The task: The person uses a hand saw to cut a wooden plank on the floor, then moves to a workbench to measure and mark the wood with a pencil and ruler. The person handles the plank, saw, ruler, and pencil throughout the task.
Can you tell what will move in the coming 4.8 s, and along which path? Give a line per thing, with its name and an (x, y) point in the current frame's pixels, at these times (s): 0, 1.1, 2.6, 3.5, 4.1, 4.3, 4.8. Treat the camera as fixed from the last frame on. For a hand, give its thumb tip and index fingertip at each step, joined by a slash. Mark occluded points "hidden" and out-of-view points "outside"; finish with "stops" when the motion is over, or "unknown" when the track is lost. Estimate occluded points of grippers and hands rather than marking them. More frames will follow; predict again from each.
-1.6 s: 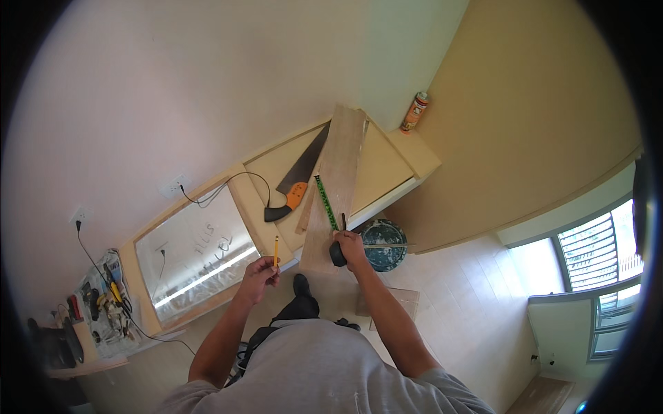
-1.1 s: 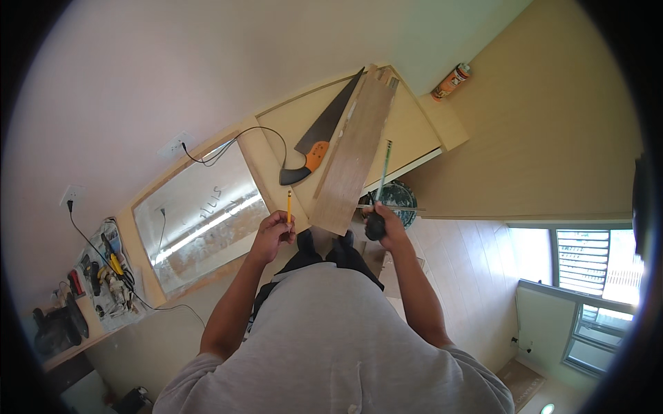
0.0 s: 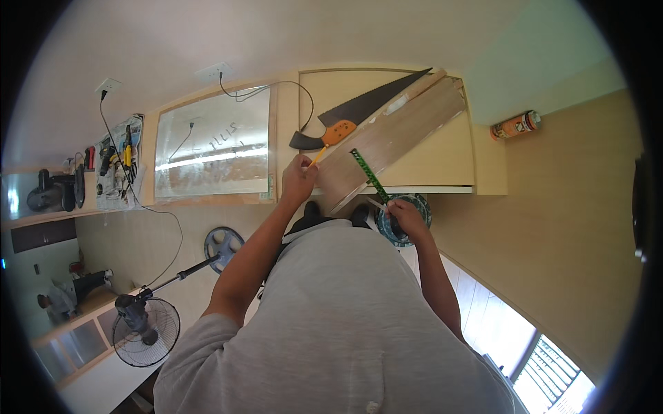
yellow pencil: (317, 157) (330, 161) (327, 154) (325, 155) stops
black tape measure with green blade: (398, 223) (357, 232) (345, 228) stops
left hand: (315, 166)/(308, 165) (325, 164)/(321, 159) (329, 164)/(330, 161) (326, 167)/(327, 164) stops
right hand: (389, 204)/(388, 216) (347, 199)/(351, 205) stops

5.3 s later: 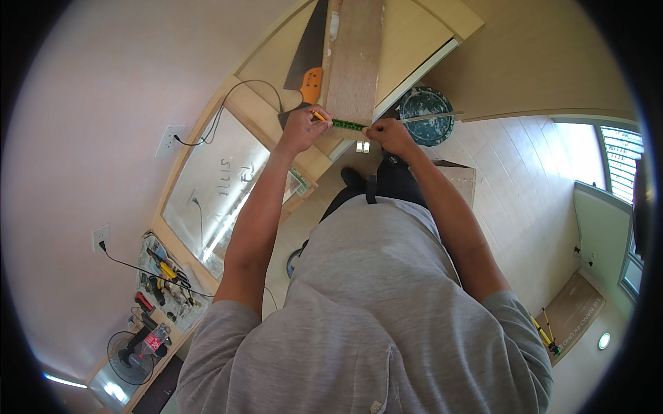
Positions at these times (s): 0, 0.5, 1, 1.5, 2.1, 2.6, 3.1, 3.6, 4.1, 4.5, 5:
yellow pencil: (320, 117) (284, 96) (303, 139) (316, 129) (309, 134) (318, 26) outside stops
black tape measure with green blade: (392, 157) (392, 154) (416, 103) (410, 21) stops
left hand: (329, 124)/(328, 122) (292, 93)/(300, 90) (313, 139)/(311, 146) (329, 128)/(312, 134) (321, 134)/(307, 143) (321, 14)/(327, 29) outside outside stops
right hand: (365, 131)/(373, 136) (370, 129)/(376, 135) (390, 70)/(395, 82) (377, 0)/(387, 10) (382, 3)/(393, 7) (386, 5)/(392, 10) stops

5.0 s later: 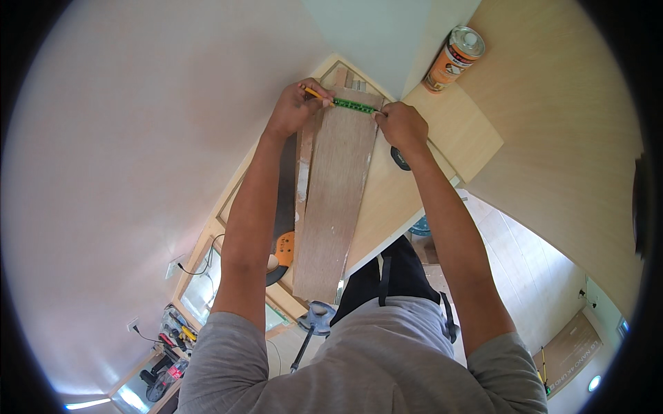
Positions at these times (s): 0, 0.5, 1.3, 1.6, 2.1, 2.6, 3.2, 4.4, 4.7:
yellow pencil: (315, 94) (317, 95) (317, 95) (304, 89) (297, 246) (306, 278) (329, 282) (298, 311) (342, 343)
wide wooden plank: (335, 193) (335, 193) (335, 193) (335, 193) (335, 193) (347, 200) (367, 210) (325, 228) (325, 228)
left hand: (328, 101)/(326, 98) (328, 102)/(327, 98) (329, 103)/(328, 99) (316, 90)/(315, 88) (301, 248)/(305, 245) (307, 282)/(299, 274) (337, 290)/(335, 284) (308, 308)/(309, 304) (347, 346)/(346, 344)
right hand: (378, 117)/(383, 120) (379, 117)/(384, 121) (379, 118)/(385, 120) (379, 118)/(384, 122) (393, 111)/(393, 108) (382, 189)/(389, 165) (374, 252)/(377, 241) (449, 236)/(449, 234) (418, 219)/(416, 215)

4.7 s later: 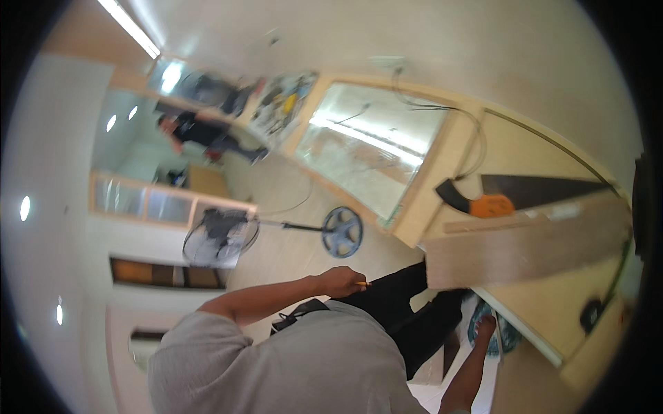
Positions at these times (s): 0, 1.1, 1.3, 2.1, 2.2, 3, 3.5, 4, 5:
yellow pencil: (362, 284) (374, 280) (385, 273) (332, 248) (331, 246) (317, 259) (310, 266) (315, 257) (429, 245)
long metal ruler: (498, 333) (478, 304) (471, 297) (387, 213) (364, 212) (355, 251) (369, 262) (375, 272) (534, 249)
left hand: (361, 291)/(360, 287) (374, 288)/(368, 285) (384, 284)/(383, 279) (332, 264)/(337, 245) (331, 263)/(336, 245) (317, 269)/(342, 271) (311, 276)/(335, 284) (323, 272)/(330, 275) (439, 254)/(437, 258)
right hand: (483, 318)/(486, 315) (473, 259)/(481, 250) (454, 273)/(465, 260) (396, 135)/(418, 107) (338, 125)/(365, 96) (324, 232)/(373, 201) (350, 266)/(371, 243) (383, 279)/(390, 264) (577, 231)/(575, 240)

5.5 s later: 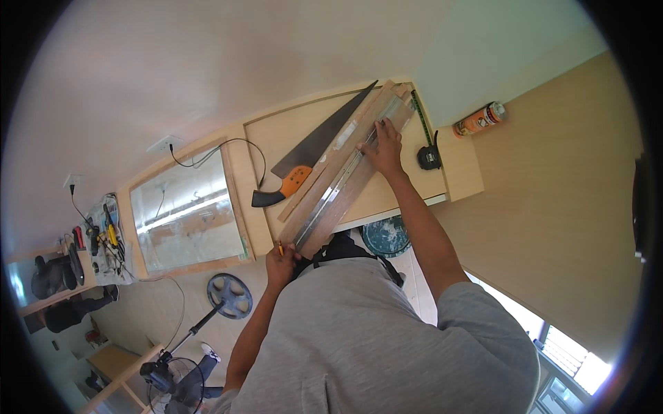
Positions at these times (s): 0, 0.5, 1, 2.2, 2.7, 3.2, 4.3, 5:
yellow pencil: (281, 248) (280, 248) (284, 249) (288, 244) (287, 242) (293, 228) (290, 226) (276, 250)
left hand: (292, 245)/(294, 250) (291, 244)/(295, 254) (293, 241)/(294, 249) (299, 237)/(291, 249) (299, 235)/(290, 246) (301, 226)/(291, 233) (299, 224)/(291, 231) (282, 247)/(279, 250)

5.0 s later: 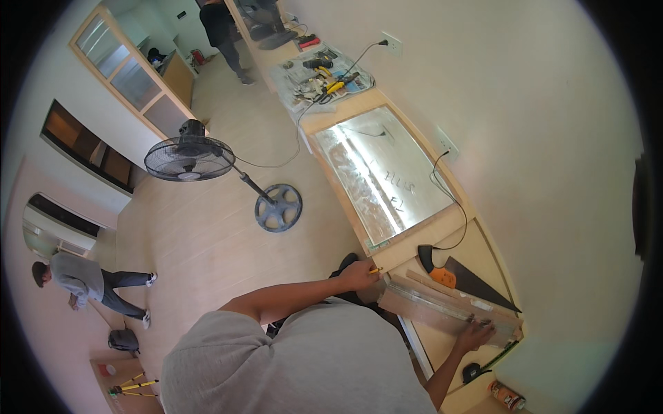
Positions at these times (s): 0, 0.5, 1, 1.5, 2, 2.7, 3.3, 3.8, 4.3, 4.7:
yellow pencil: (375, 270) (340, 265) (256, 254) (210, 282) (187, 277) (174, 285) hidden hidden hidden hidden
left hand: (382, 276)/(374, 272) (341, 273)/(335, 267) (258, 259)/(253, 259) (225, 270)/(229, 279) (191, 274)/(194, 280) (175, 282)/(177, 287) (167, 250)/(170, 251) (162, 221)/(164, 224) (162, 198)/(164, 199) (173, 145)/(173, 145)
right hand: (477, 320)/(493, 322) (484, 285)/(495, 282) (296, 248)/(298, 237) (279, 234)/(284, 227) (299, 226)/(307, 227) (226, 236)/(231, 236) (221, 226)/(225, 225) (210, 179)/(214, 176) (219, 179)/(223, 180) (209, 151)/(211, 154)

